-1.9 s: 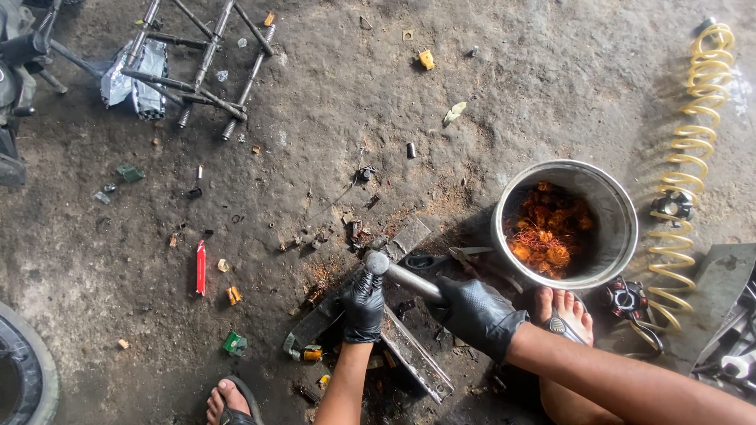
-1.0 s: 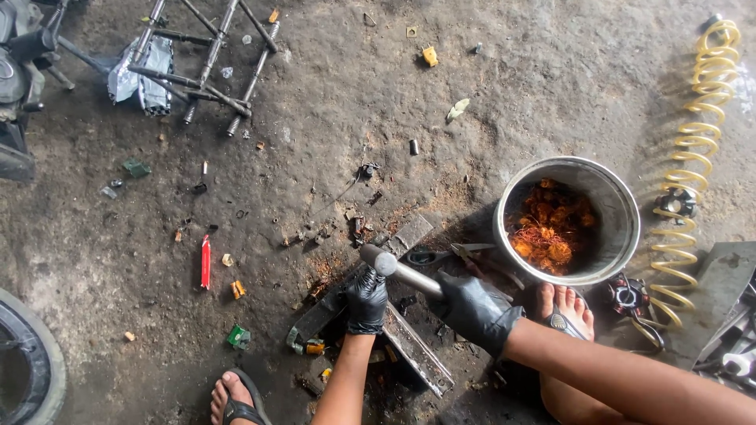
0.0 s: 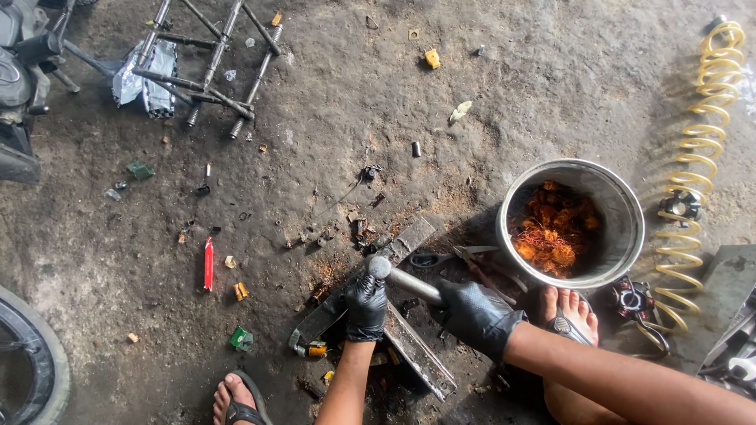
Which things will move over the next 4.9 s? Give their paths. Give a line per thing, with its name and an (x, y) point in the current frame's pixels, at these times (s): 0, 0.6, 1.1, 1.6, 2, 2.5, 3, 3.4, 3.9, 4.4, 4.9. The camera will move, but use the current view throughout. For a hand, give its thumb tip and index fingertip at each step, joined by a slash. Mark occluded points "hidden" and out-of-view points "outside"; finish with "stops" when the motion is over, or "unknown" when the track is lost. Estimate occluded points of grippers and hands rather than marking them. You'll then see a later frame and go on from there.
metal hammer: (413, 284) (414, 283) (427, 271) (427, 271) (431, 270) (433, 269) (430, 271) (428, 271) (423, 272) (410, 273) (405, 273)
small copper coil component: (373, 267) (376, 267) (378, 268) (385, 266) (384, 264) (369, 253) (364, 252) (369, 253) (373, 254) (372, 262) (369, 265)
left hand: (380, 271)/(379, 265) (379, 272)/(380, 264) (375, 274)/(374, 265) (384, 273)/(377, 265) (381, 269)/(378, 263) (354, 256)/(360, 247) (346, 253)/(342, 237) (360, 258)/(361, 252) (370, 261)/(370, 250) (375, 264)/(372, 254) (374, 262)/(372, 257)
right hand: (434, 301)/(434, 302) (434, 307)/(435, 301) (445, 300)/(448, 295) (444, 300)/(447, 298) (447, 299)/(449, 292) (446, 300)/(450, 295) (446, 303)/(449, 298) (444, 303)/(447, 295) (438, 300)/(443, 298) (428, 297)/(431, 294) (424, 298)/(426, 294)

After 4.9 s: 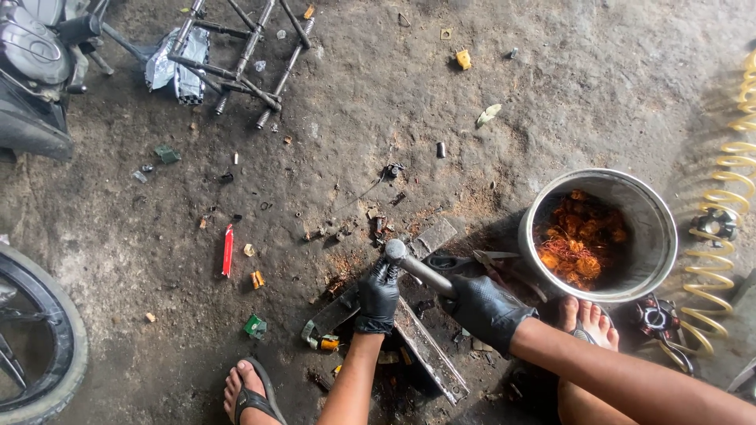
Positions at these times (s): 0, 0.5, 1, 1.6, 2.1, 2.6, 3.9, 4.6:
metal hammer: (425, 273) (425, 271) (425, 274) (443, 262) (439, 266) (436, 270) (440, 261) (440, 259)
small copper coil component: (389, 263) (387, 262) (389, 266) (393, 253) stops
right hand: (443, 299)/(445, 296) (442, 296)/(444, 289) (442, 295)/(442, 286) (456, 291)/(457, 282) (458, 297)/(460, 294) (454, 299)/(455, 296) (457, 291)/(452, 275) (456, 290)/(452, 278)

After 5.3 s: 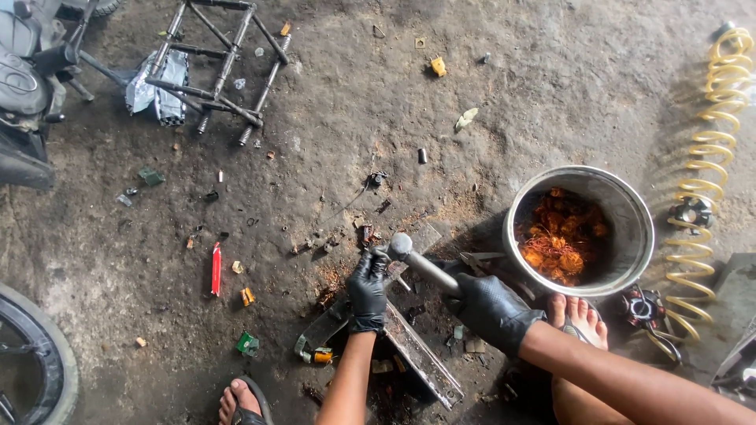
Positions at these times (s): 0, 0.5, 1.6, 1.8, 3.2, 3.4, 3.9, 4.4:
metal hammer: (430, 270) (468, 342) (464, 350) stops
small copper coil component: (383, 254) (391, 267) (441, 284) (446, 289) (418, 308) (413, 316) (416, 308) (410, 296)
left hand: (384, 259)/(383, 248) (391, 273)/(381, 260) (434, 295)/(423, 279) (449, 302)/(441, 279) (426, 326)/(419, 310) (409, 314)/(407, 312) (400, 310)/(407, 300) (416, 310)/(414, 297)
right hand: (448, 298)/(443, 284) (495, 349)/(495, 339) (455, 281)/(439, 267) (459, 287)/(440, 268) (433, 308)/(419, 293) (433, 312)/(416, 297) (434, 309)/(420, 298) (434, 311)/(424, 286)

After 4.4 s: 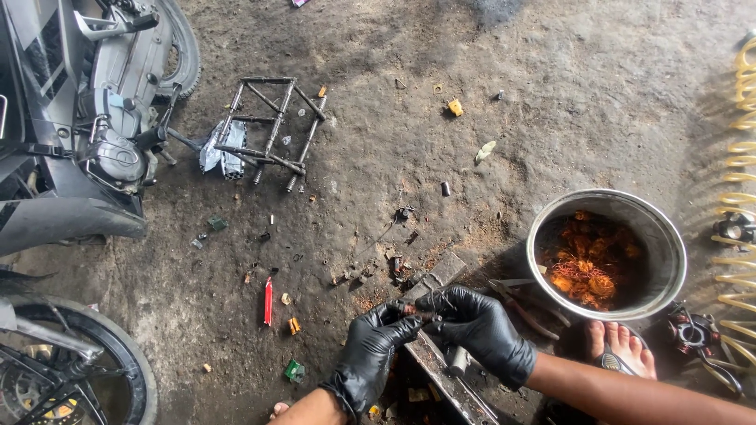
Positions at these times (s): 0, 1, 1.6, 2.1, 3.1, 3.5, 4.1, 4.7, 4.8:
small copper coil component: (412, 312) (412, 319) (412, 333) (414, 334) (409, 338) (410, 312) (399, 302) (189, 337) (168, 353)
left hand: (416, 324)/(417, 313) (337, 276)/(334, 258) (408, 326)/(407, 320) (403, 337)/(409, 331) (400, 320)/(401, 318) (388, 307)/(392, 313) (383, 304)/(378, 277) (178, 335)/(178, 322) (158, 345)/(161, 335)
right hand: (434, 325)/(425, 303) (430, 320)/(426, 313) (425, 331)/(418, 321) (428, 330)/(418, 321) (425, 332)/(414, 317) (432, 310)/(424, 297) (416, 302)/(408, 289) (206, 323)/(193, 316) (183, 340)/(170, 328)

